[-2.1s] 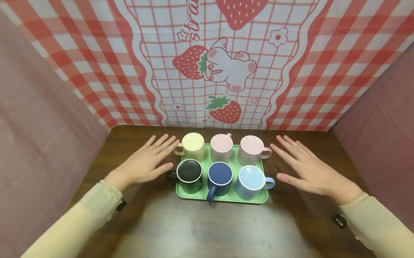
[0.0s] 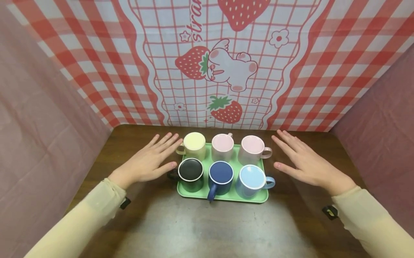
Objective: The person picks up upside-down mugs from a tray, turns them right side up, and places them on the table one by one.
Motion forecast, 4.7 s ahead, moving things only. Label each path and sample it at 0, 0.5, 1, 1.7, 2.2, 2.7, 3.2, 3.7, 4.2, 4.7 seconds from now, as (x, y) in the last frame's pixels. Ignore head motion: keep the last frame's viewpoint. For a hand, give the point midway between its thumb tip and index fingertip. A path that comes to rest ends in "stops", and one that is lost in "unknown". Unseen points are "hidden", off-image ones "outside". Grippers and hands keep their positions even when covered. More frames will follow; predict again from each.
pink mug: (251, 149) (251, 149) (251, 149) (251, 150) (254, 147) (258, 132) (259, 126) (256, 125) (262, 122) (263, 120)
left hand: (184, 152) (190, 157) (197, 165) (199, 169) stops
right hand: (277, 152) (273, 147) (270, 153) (269, 152) (273, 149) (279, 136) (275, 137) (267, 137) (263, 137) (261, 140)

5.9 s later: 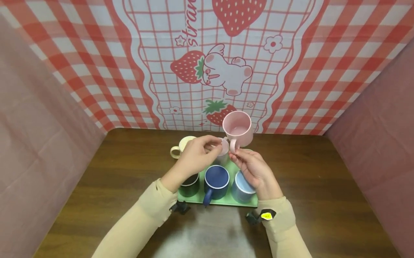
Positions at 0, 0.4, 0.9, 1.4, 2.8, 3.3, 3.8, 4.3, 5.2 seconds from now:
pink mug: (238, 128) (233, 129) (238, 128) (226, 124) (145, 128) (141, 130) stops
left hand: (225, 144) (236, 147) (237, 146) (225, 143) (148, 138) (143, 139) (141, 141) stops
right hand: (237, 150) (234, 150) (235, 148) (242, 151) (243, 178) stops

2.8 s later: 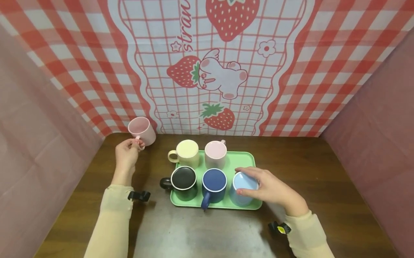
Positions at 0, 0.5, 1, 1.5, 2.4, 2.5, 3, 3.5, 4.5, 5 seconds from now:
left hand: (145, 141) (140, 143) (139, 144) (138, 144) (137, 142) (137, 142) (132, 140) (149, 135) (178, 150) (179, 152)

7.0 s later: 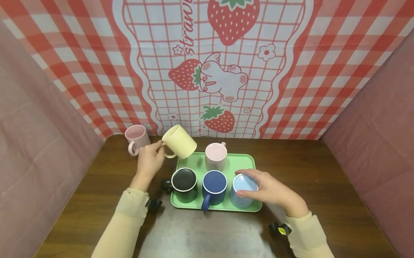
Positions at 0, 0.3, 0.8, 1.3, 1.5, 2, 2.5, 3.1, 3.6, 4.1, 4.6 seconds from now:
yellow mug: (179, 142) (177, 135) (183, 134) (189, 132) (194, 131) (204, 129) (212, 131) (213, 133) (211, 135) (210, 134) (214, 133)
left hand: (168, 145) (172, 143) (182, 144) (190, 144) (196, 145) (209, 144) (218, 146) (222, 149) (223, 150) (222, 151) (225, 154)
right hand: (240, 183) (240, 183) (240, 183) (242, 176) (240, 163) (226, 146) (218, 148) (215, 151) (214, 152) (214, 152) (217, 150)

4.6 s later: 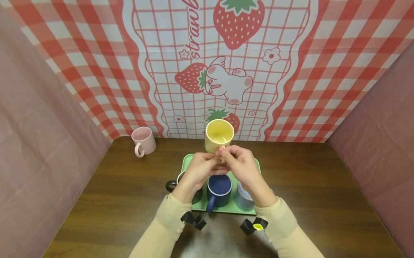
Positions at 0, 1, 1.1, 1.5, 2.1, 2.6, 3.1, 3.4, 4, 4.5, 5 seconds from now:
yellow mug: (219, 135) (236, 130) (243, 129) (268, 130) (287, 141) (296, 143) stops
left hand: (230, 155) (219, 161) (217, 163) (210, 168) (205, 176) stops
right hand: (222, 151) (241, 142) (247, 140) (270, 140) (290, 148) (299, 149) (300, 150) (302, 151) (303, 151) (303, 151) (308, 150)

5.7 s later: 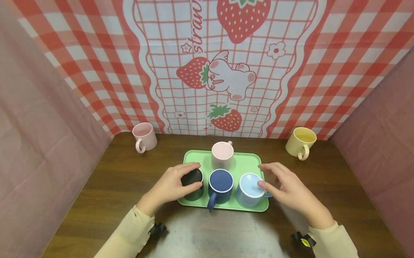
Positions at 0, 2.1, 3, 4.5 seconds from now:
light blue mug: (250, 190) (250, 189) (247, 170) (240, 149)
right hand: (262, 176) (268, 184) (268, 164) (257, 152)

